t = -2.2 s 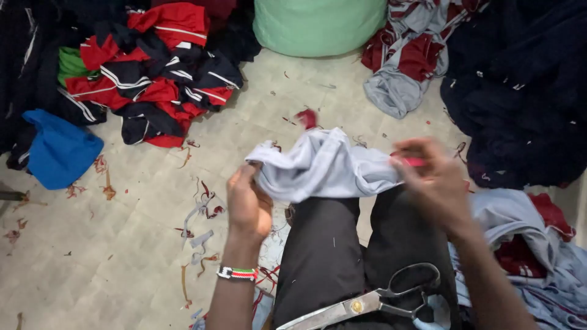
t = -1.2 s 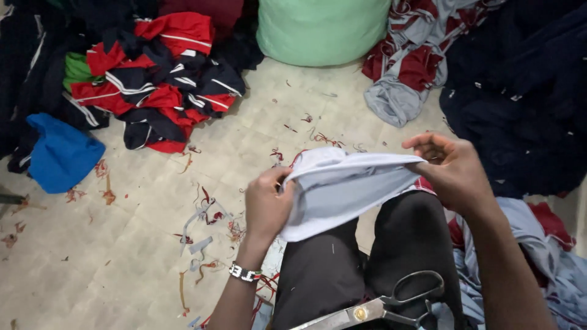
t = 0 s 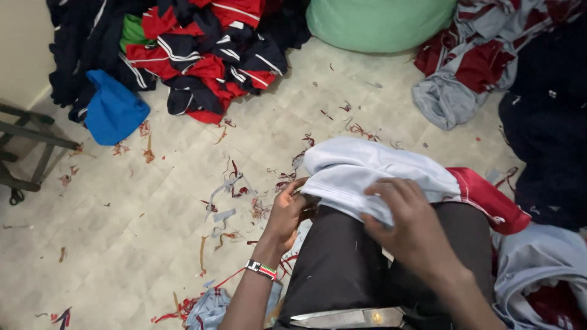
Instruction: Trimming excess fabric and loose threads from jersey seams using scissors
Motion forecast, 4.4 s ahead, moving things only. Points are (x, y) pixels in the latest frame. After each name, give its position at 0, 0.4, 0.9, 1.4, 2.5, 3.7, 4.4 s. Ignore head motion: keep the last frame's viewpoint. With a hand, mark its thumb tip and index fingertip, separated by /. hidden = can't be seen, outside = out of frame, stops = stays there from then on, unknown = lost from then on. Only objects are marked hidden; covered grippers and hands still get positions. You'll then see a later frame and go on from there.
light blue-grey jersey with red sleeves: (381, 174) (372, 186) (382, 193) (382, 194) (357, 182) (361, 178) (359, 184)
large tailor's scissors: (374, 318) (374, 318) (374, 318) (371, 329) (383, 265) (393, 278) (373, 266)
left hand: (311, 196)/(313, 179) (298, 199)/(305, 179) (299, 216)/(307, 202) (334, 207)/(338, 197) (317, 202)/(316, 201) (310, 208)/(312, 208) (314, 220)/(318, 215)
right hand: (367, 221)/(368, 192) (422, 186)/(424, 176) (422, 231)/(424, 211) outside/(424, 320) outside outside (419, 315)/(418, 321)

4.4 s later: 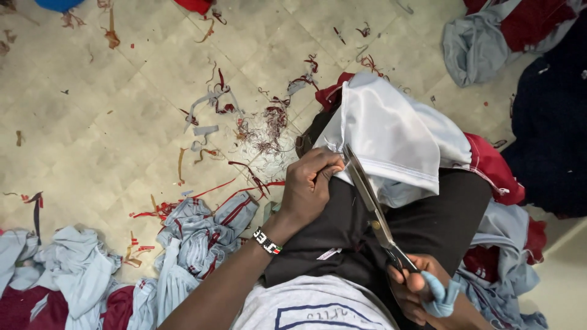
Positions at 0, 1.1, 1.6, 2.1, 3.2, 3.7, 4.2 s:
light blue-grey jersey with red sleeves: (396, 136) (398, 134) (394, 132) (372, 150) (385, 114) (357, 120) (353, 117)
large tailor's scissors: (380, 225) (371, 220) (398, 193) (382, 99) (431, 145) (396, 164) (404, 209)
left hand: (335, 169)/(342, 166) (320, 157)/(323, 159) (304, 164)/(288, 138) (337, 149)/(335, 142) (357, 164)/(357, 163) (356, 142)/(344, 134) (348, 173)/(353, 143)
right hand: (405, 274)/(403, 277) (395, 261)/(404, 267) (392, 251)/(412, 245) (406, 140)/(411, 138) (385, 188)/(408, 186) (377, 211)/(400, 205) (400, 258)/(424, 256)

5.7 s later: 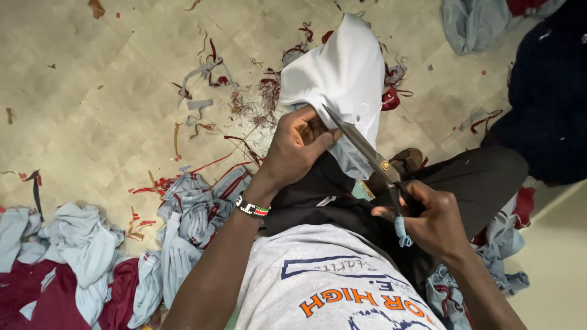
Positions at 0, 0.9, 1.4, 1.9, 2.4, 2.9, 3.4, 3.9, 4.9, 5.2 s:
light blue-grey jersey with red sleeves: (344, 81) (347, 81) (351, 81) (352, 82) (349, 80) (354, 80) (356, 79) (354, 80) (357, 83) (359, 83)
left hand: (336, 138)/(337, 128) (348, 161)/(342, 129) (333, 133)/(335, 116) (338, 148)/(336, 110) (344, 155)/(342, 119) (330, 131)/(334, 117) (338, 155)/(334, 108) (347, 157)/(339, 107) (340, 148)/(337, 127) (338, 152)/(333, 132)
right hand: (376, 214)/(403, 209) (376, 217)/(403, 208) (381, 215)/(406, 208) (369, 222)/(400, 206) (371, 221)/(399, 210) (379, 219)/(405, 213) (370, 221)/(397, 211) (368, 220)/(396, 210) (364, 221)/(393, 210) (370, 221)/(395, 217)

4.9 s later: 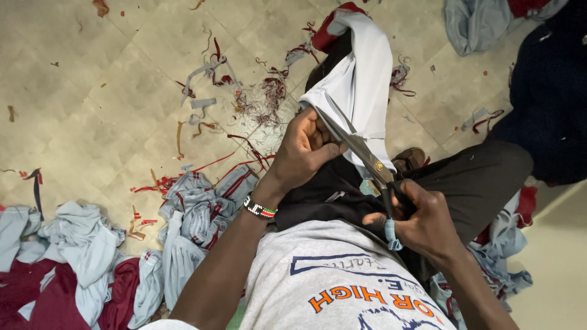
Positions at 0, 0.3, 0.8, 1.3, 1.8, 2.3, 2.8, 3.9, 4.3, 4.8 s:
light blue-grey jersey with red sleeves: (360, 81) (362, 81) (363, 82) (364, 80) (360, 84) (361, 83) (362, 83) (366, 84) (366, 86) (428, 110)
large tailor's scissors: (377, 167) (377, 167) (375, 165) (377, 164) (385, 173) (388, 175) (381, 172) (370, 157) (402, 117) (580, 79)
left hand: (342, 146)/(339, 124) (339, 149)/(335, 130) (350, 158)/(342, 120) (344, 158)/(338, 117) (335, 128)/(332, 96) (335, 129)/(331, 94) (338, 134)/(333, 96) (341, 146)/(337, 117) (359, 158)/(365, 139) (363, 110)/(374, 97)
right hand: (365, 220)/(395, 208) (371, 220)/(396, 215) (369, 219)/(395, 215) (370, 212)/(395, 212) (374, 222)/(404, 215) (376, 231)/(406, 220) (368, 223)/(399, 214) (354, 211)/(384, 201) (364, 175)/(385, 160) (487, 122)/(515, 120)

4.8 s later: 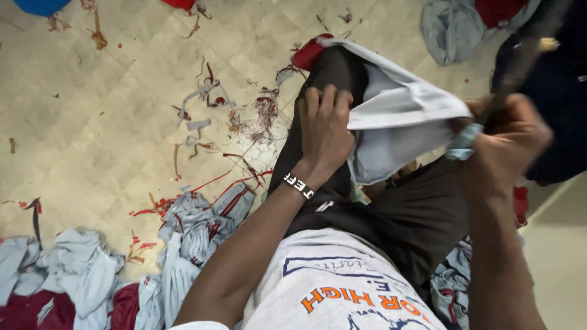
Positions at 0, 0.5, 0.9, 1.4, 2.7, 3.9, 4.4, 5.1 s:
light blue-grey jersey with red sleeves: (399, 108) (498, 146) (487, 201) (479, 182) (482, 188) (481, 195) stops
large tailor's scissors: (523, 64) outside outside (503, 191) (460, 298) (447, 296) (443, 293) (439, 291)
left hand: (341, 116)/(349, 102) (384, 103)/(403, 84) (470, 207)/(486, 198) (437, 198)/(441, 186) (429, 221)/(437, 220) (431, 222)/(437, 223) (413, 210)/(427, 204) (416, 214)/(420, 216)
right hand: (453, 113)/(476, 107) outside outside (478, 227)/(500, 226) outside outside outside outside

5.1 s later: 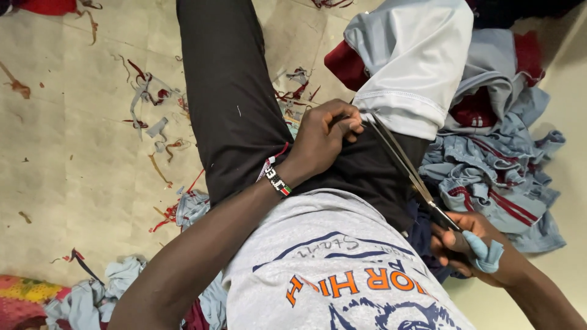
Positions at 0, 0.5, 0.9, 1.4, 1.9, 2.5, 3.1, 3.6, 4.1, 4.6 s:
light blue-grey jersey with red sleeves: (413, 64) (407, 66) (394, 49) (416, 64) (441, 71) (418, 36) (411, 44) (409, 40) (409, 38) (402, 13)
large tailor's scissors: (422, 188) (462, 112) (441, 32) (471, 52) (559, 87) (410, 34) (442, 31) (450, 25) (446, 25) (425, 19)
left hand: (355, 124)/(359, 124) (353, 77)/(340, 51) (414, 148)/(414, 140) (363, 75)/(346, 60) (327, 62)/(331, 56) (347, 69)/(336, 64) (329, 68)/(335, 71) (345, 86)/(342, 99) (346, 89)/(344, 103) outside
right hand: (443, 237)/(443, 242) (429, 175)/(447, 179) (410, 103)/(437, 102) (439, 120)/(448, 119) (516, 131)/(536, 136) (417, 103)/(417, 93) (404, 95)/(427, 94) (413, 96)/(433, 93) (411, 95)/(427, 90) (396, 98)/(416, 85)

